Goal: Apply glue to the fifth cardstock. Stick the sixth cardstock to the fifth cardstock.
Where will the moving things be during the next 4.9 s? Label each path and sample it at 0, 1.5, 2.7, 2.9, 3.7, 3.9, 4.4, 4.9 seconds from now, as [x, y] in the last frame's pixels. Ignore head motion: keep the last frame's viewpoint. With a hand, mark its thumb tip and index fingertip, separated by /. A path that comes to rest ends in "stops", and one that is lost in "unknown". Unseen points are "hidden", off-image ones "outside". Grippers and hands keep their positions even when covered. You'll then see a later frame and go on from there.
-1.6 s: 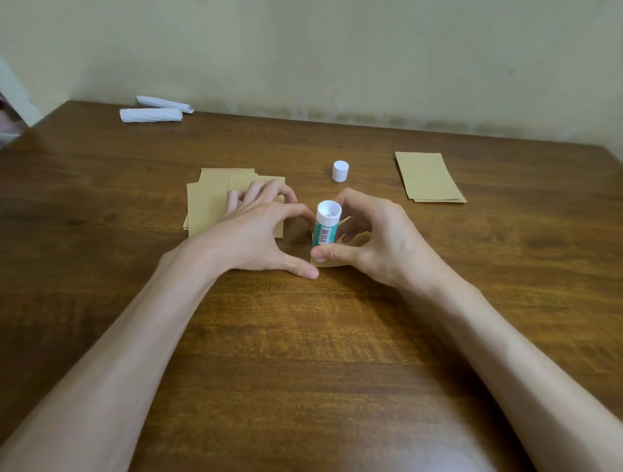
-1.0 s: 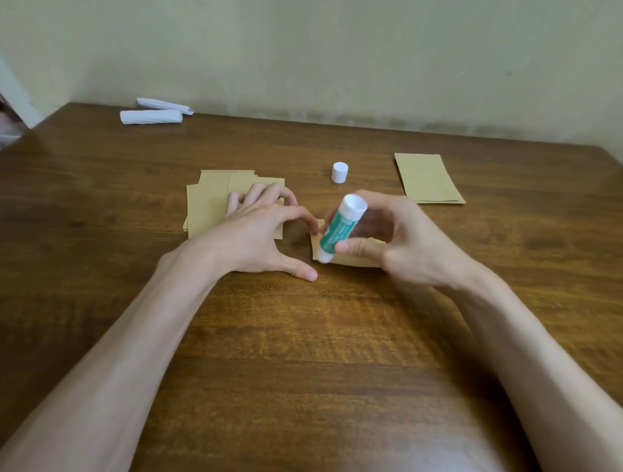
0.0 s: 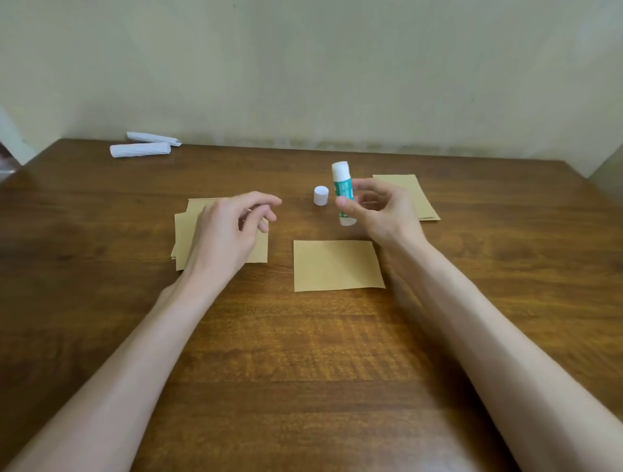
tan cardstock sheet: [248, 238] [262, 206] [356, 245] [350, 252] [337, 260] stops
left hand: [265, 205]/[279, 202] [270, 188]/[256, 158] [275, 212]/[283, 200] [274, 212]/[284, 203] [284, 237]/[290, 223] [284, 237]/[290, 223] [284, 238]/[292, 226] [295, 246]/[301, 231]
right hand: [337, 195]/[346, 182] [287, 231]/[295, 205] [381, 233]/[388, 239] [374, 241]/[384, 242] [365, 243]/[374, 241] stops

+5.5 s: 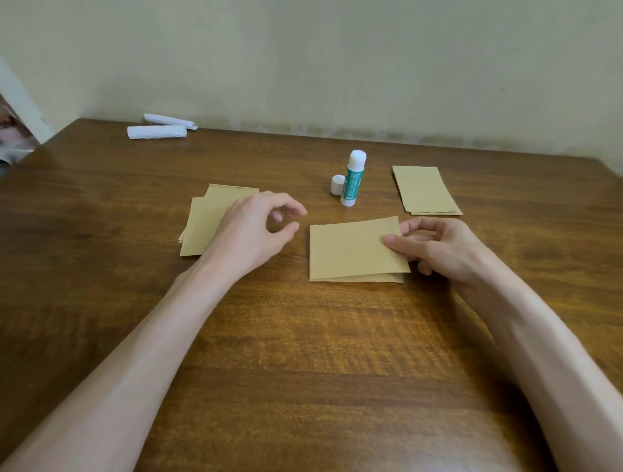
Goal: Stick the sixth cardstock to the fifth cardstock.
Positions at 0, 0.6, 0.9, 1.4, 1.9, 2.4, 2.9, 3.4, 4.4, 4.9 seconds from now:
left hand: [299, 224]/[308, 212] [297, 222]/[305, 210] [299, 224]/[307, 210] [323, 248]/[324, 235] [324, 249]/[324, 238] [327, 255]/[326, 242] [326, 257]/[326, 245] [327, 259]/[344, 256] [323, 257]/[323, 227] [340, 267]/[332, 209]
right hand: [383, 235]/[394, 234] [383, 238]/[392, 234] [381, 237]/[391, 233] [382, 237]/[392, 233] [382, 238]/[392, 234] [381, 239]/[391, 236] [384, 243]/[397, 232] [382, 236]/[389, 228] [373, 249]/[385, 217] [371, 234]/[379, 219]

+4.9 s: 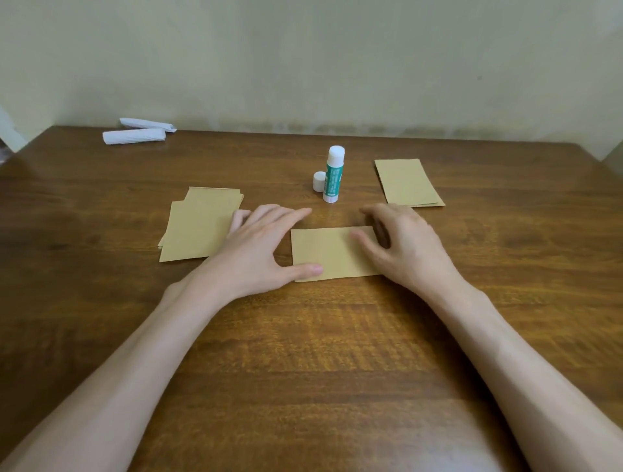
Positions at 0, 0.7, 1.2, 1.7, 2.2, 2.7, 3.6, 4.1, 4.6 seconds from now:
tan cardstock sheet: hidden [341, 252] [344, 263] [348, 266] [339, 254] [338, 247] [322, 251] [330, 242] [323, 241]
tan cardstock sheet: [337, 253] [341, 252] [344, 263] [348, 266] [339, 254] [338, 247] [322, 251] [330, 242] [323, 241]
left hand: [323, 265]/[313, 206] [325, 264]/[326, 189] [319, 230]/[325, 228] [324, 233]/[328, 229] [322, 222]/[324, 215] [326, 224]/[323, 216] [320, 220]/[319, 215] [303, 209]/[309, 208] [319, 222]/[316, 221]
right hand: [354, 230]/[362, 215] [346, 231]/[348, 229] [335, 229]/[337, 231] [329, 233]/[334, 234] [335, 225]/[339, 224] [336, 217]/[341, 214] [341, 221]/[342, 218] [360, 212]/[358, 211] [348, 210]/[343, 206]

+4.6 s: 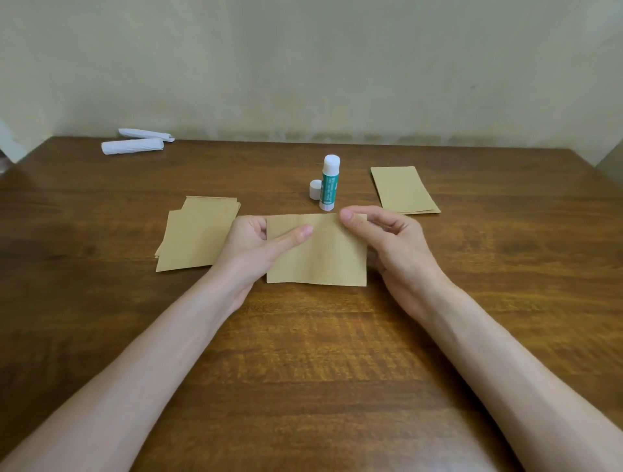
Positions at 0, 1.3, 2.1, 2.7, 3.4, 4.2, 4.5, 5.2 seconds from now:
tan cardstock sheet: [317, 249] [325, 245] [322, 242] [325, 242] [319, 237] [328, 243] [326, 241] [314, 238]
tan cardstock sheet: [317, 249] [325, 245] [322, 242] [325, 242] [319, 237] [328, 243] [326, 241] [314, 238]
left hand: [313, 231]/[310, 229] [308, 224]/[304, 226] [313, 229]/[308, 228] [306, 229]/[310, 235] [300, 225]/[302, 223] [315, 237]/[311, 231] [302, 228]/[306, 237] [316, 234]/[305, 225]
right hand: [342, 219]/[337, 215] [344, 227]/[344, 228] [331, 230]/[331, 226] [339, 230]/[340, 230] [350, 225]/[347, 235] [331, 234]/[335, 233] [336, 233]/[338, 238] [339, 229]/[338, 232]

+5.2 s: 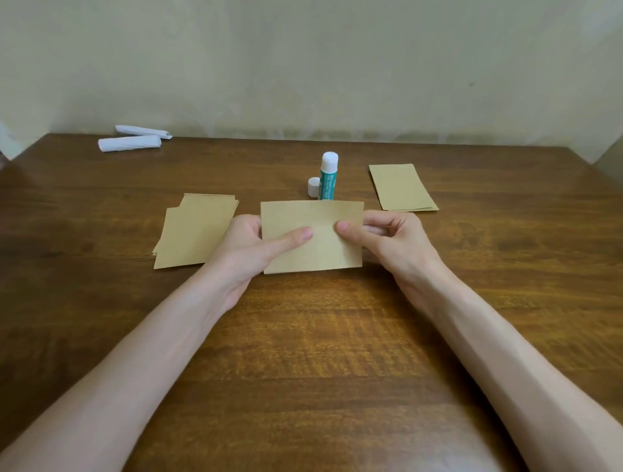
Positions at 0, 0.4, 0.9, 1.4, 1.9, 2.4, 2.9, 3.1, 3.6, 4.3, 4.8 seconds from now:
tan cardstock sheet: [312, 236] [324, 245] [321, 236] [323, 230] [321, 226] [326, 235] [331, 227] [328, 225] [322, 220] [324, 233] [323, 219]
tan cardstock sheet: [312, 236] [324, 245] [321, 236] [323, 230] [321, 226] [326, 235] [331, 227] [328, 225] [322, 220] [324, 233] [323, 219]
left hand: [314, 231]/[304, 222] [321, 238]/[315, 231] [312, 234]/[304, 230] [296, 224]/[302, 227] [312, 232]/[309, 224] [318, 237]/[315, 230] [300, 227]/[308, 229] [296, 226]/[305, 228] [296, 221]/[304, 222] [315, 239]/[309, 229] [294, 230]/[298, 222]
right hand: [337, 226]/[336, 229] [325, 237]/[329, 236] [333, 235]/[332, 230] [342, 227]/[337, 232] [345, 223]/[341, 225] [325, 241]/[330, 233] [343, 232]/[343, 235] [347, 229]/[344, 228] [352, 224]/[351, 237] [330, 241]/[330, 235] [347, 230]/[353, 238]

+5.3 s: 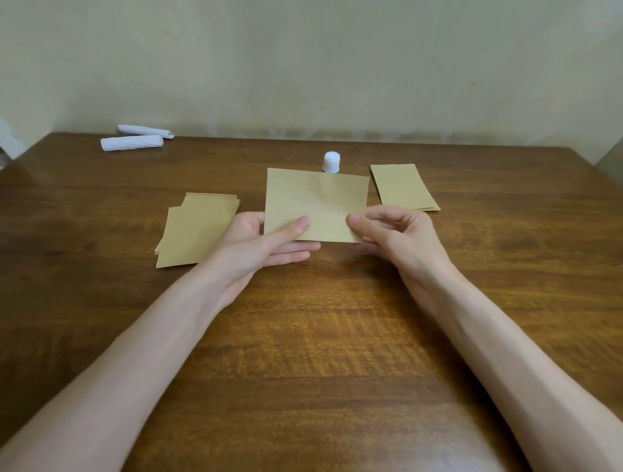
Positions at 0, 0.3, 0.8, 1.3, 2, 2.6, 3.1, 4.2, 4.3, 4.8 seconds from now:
tan cardstock sheet: [316, 206] [326, 213] [322, 220] [316, 221] [326, 211] [328, 211] [324, 206] [332, 208] [331, 207] [329, 221]
tan cardstock sheet: [316, 206] [326, 213] [322, 220] [316, 221] [326, 211] [328, 211] [324, 206] [332, 208] [331, 207] [329, 221]
left hand: [307, 222]/[306, 217] [321, 231]/[318, 224] [310, 232]/[306, 224] [306, 231]/[301, 225] [319, 235]/[315, 237] [305, 229]/[307, 233] [303, 225]/[303, 227] [300, 227]/[302, 226] [299, 227]/[301, 225] [296, 230]/[301, 215]
right hand: [352, 220]/[353, 222] [330, 230]/[334, 233] [333, 232]/[333, 228] [346, 230]/[343, 238] [331, 234]/[333, 231] [341, 234]/[337, 235] [354, 228]/[347, 234] [348, 230]/[345, 234] [349, 230]/[345, 232] [369, 205]/[370, 205]

